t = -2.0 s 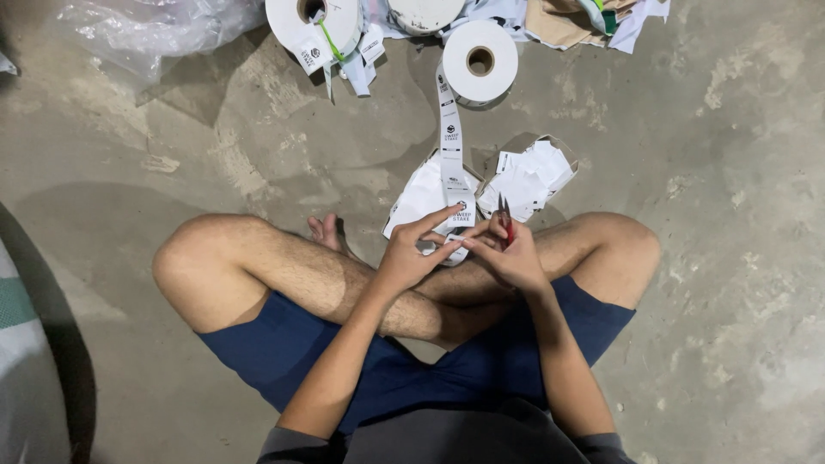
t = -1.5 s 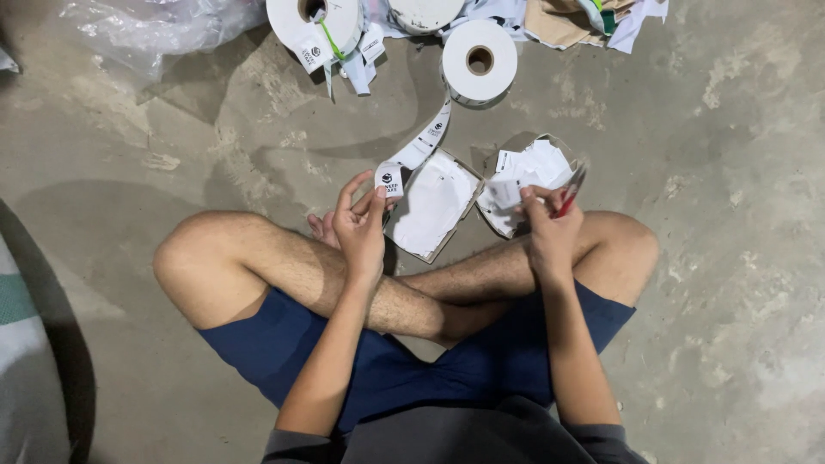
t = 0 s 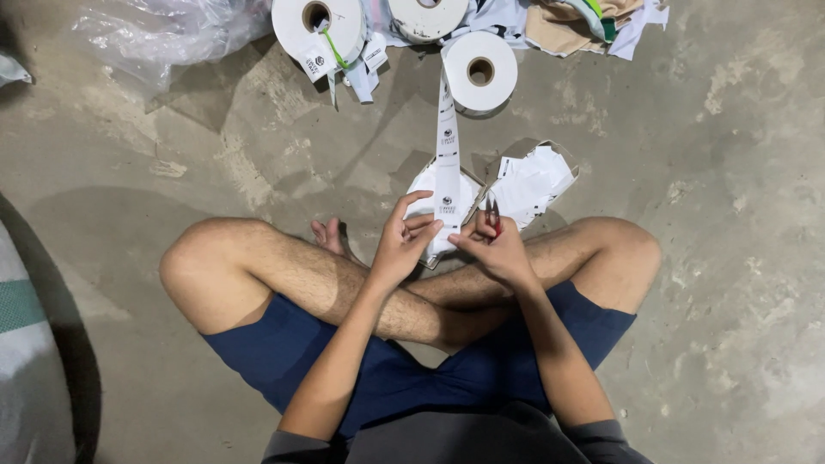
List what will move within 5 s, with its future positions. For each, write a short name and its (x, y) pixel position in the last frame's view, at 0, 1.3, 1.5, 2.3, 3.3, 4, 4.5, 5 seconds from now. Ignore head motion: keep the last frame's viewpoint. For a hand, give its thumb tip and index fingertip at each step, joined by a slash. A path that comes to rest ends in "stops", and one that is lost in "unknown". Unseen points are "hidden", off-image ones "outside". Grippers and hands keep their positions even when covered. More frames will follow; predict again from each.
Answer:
red thread snips: (492, 219) (532, 141) (492, 218) (490, 225) (483, 238) (475, 246) stops
white label roll with trailing printed strip: (480, 72) (482, 52) (486, 58) stops
left hand: (438, 224)/(428, 192) (436, 217)/(431, 187) (438, 224)/(434, 189) (440, 218)/(436, 200) (451, 234)/(448, 210) (458, 250)/(461, 229) stops
right hand: (451, 239)/(491, 240) (505, 139)/(516, 161) (451, 236)/(484, 235) (455, 233)/(484, 239) (480, 240)/(468, 238) (476, 250)/(465, 242) stops

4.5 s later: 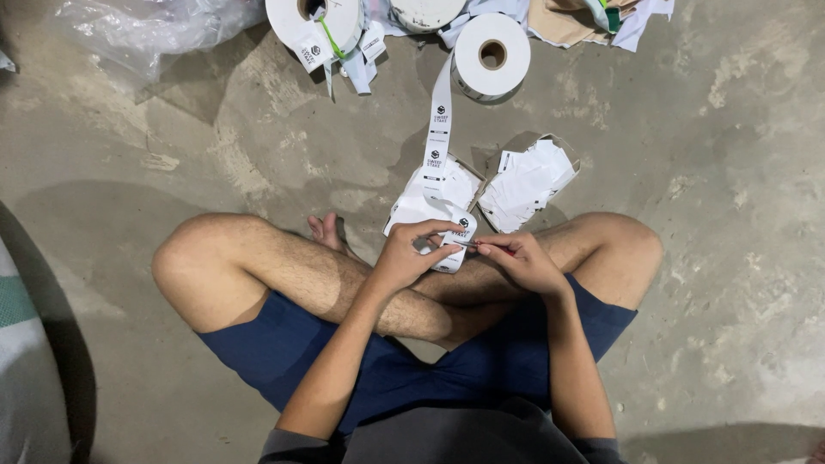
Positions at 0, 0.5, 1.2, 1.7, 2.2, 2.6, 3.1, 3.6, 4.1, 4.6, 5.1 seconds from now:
red thread snips: (474, 246) (474, 246) (473, 246) (480, 248) (531, 219) (618, 187) (605, 186) (543, 189) (512, 208) (475, 231) (481, 224)
cut white printed label: hidden hidden hidden (450, 251) (465, 234) (556, 170) (532, 176) (526, 171) hidden hidden hidden
left hand: (460, 251)/(463, 230) (463, 252)/(466, 231) (463, 255)/(467, 233) (461, 247)/(460, 217) (450, 226)/(445, 196) (368, 187)/(347, 169) (330, 197)/(324, 188) (395, 227)/(398, 220) (436, 220)/(437, 202) (434, 225)/(431, 210) (426, 216)/(415, 196)
right hand: (478, 250)/(466, 241) (476, 249)/(464, 243) (475, 251)/(462, 246) (481, 242)/(469, 248) (491, 222)/(518, 228) (573, 170)/(591, 198) (565, 173)/(580, 196) (526, 176)/(535, 200) (465, 218)/(503, 231) (441, 252)/(478, 255) (447, 248)/(482, 248)

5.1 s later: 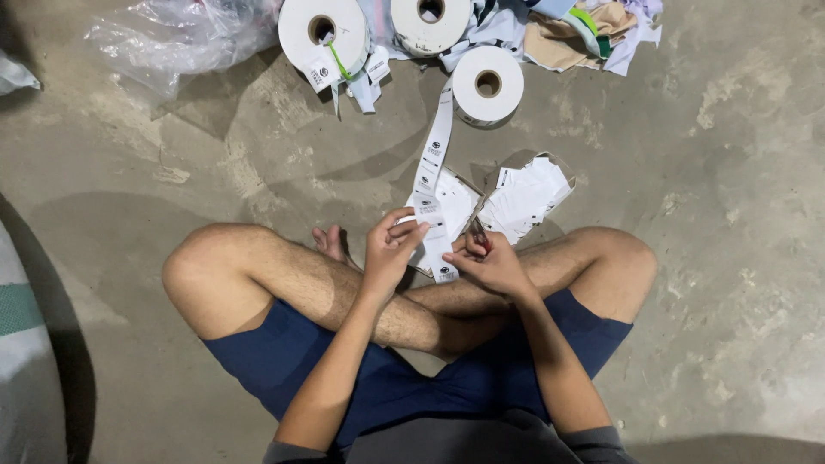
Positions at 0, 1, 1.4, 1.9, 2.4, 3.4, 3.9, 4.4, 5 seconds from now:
red thread snips: (482, 237) (500, 222) (496, 258) (474, 251) stops
left hand: (428, 228)/(418, 209) (448, 241)/(448, 227) (443, 238)/(442, 218) (452, 251)/(453, 226) (455, 255)/(458, 225) (456, 256)/(460, 225) (457, 259)/(460, 228) stops
right hand: (448, 261)/(483, 261) (460, 228)/(493, 239) (482, 253)/(474, 252) (478, 254)/(467, 246) (477, 254)/(464, 246) stops

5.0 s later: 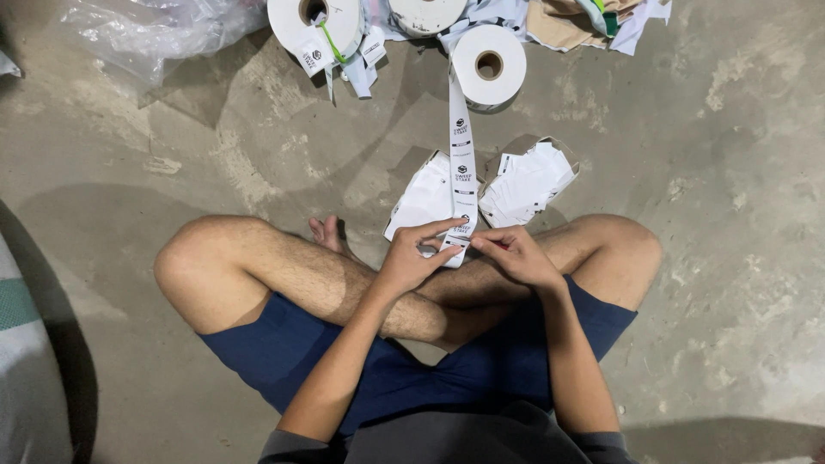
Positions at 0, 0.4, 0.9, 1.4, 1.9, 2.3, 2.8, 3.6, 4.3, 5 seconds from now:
red thread snips: (470, 240) (470, 241) (501, 222) (492, 211) (499, 199) (495, 210) (491, 220) (488, 232) (481, 234) (475, 239)
cut white printed label: hidden (455, 254) (452, 245) (461, 176) hidden hidden hidden hidden hidden hidden
left hand: (460, 250)/(465, 219) (462, 255)/(468, 220) (456, 247)/(452, 209) (373, 195)/(345, 172) (447, 235)/(427, 198) (452, 232)/(445, 212) (441, 227)/(432, 194) (444, 229)/(442, 199) (453, 236)/(454, 207) (458, 241)/(458, 211)
right hand: (475, 244)/(461, 239) (476, 246)/(462, 242) (464, 240)/(490, 239) (461, 207)/(488, 222) (471, 197)/(490, 215) (457, 229)/(492, 232) (455, 235)/(488, 240) (477, 230)/(482, 244) (479, 237)/(467, 233) (481, 241)/(467, 236)

